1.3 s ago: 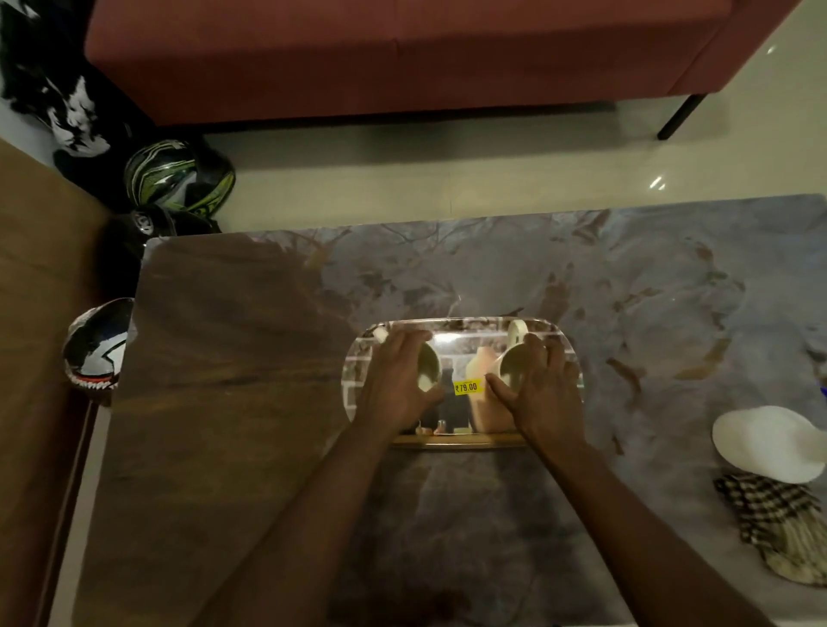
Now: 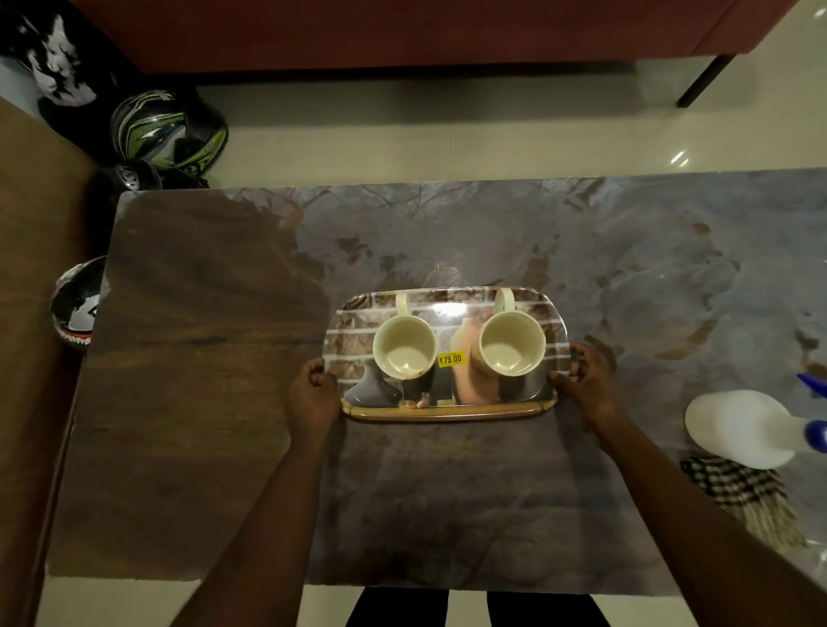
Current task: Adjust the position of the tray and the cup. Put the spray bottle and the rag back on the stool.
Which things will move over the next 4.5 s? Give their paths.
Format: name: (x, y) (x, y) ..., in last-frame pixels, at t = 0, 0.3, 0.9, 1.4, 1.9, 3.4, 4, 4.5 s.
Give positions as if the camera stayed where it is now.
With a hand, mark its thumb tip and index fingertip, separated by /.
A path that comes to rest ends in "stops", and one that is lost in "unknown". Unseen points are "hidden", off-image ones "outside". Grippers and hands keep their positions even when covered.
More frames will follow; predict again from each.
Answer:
cream cup: (406, 348) (406, 348) (404, 353) (405, 351) (384, 351) hidden hidden hidden
white spray bottle with blue nozzle: (752, 429) (752, 429) (752, 429) (752, 429) (752, 429) outside outside outside
checkered rag: (747, 499) (747, 499) (747, 499) (747, 499) (747, 499) outside outside outside
left hand: (326, 375)/(327, 365) (324, 376)/(321, 366) (448, 366)/(405, 309) (433, 373)/(410, 317) (419, 362)/(393, 312) outside outside outside
right hand: (553, 380)/(561, 351) (549, 385)/(562, 359) (472, 376)/(480, 323) (479, 363)/(477, 325) (469, 371)/(471, 317) outside outside outside

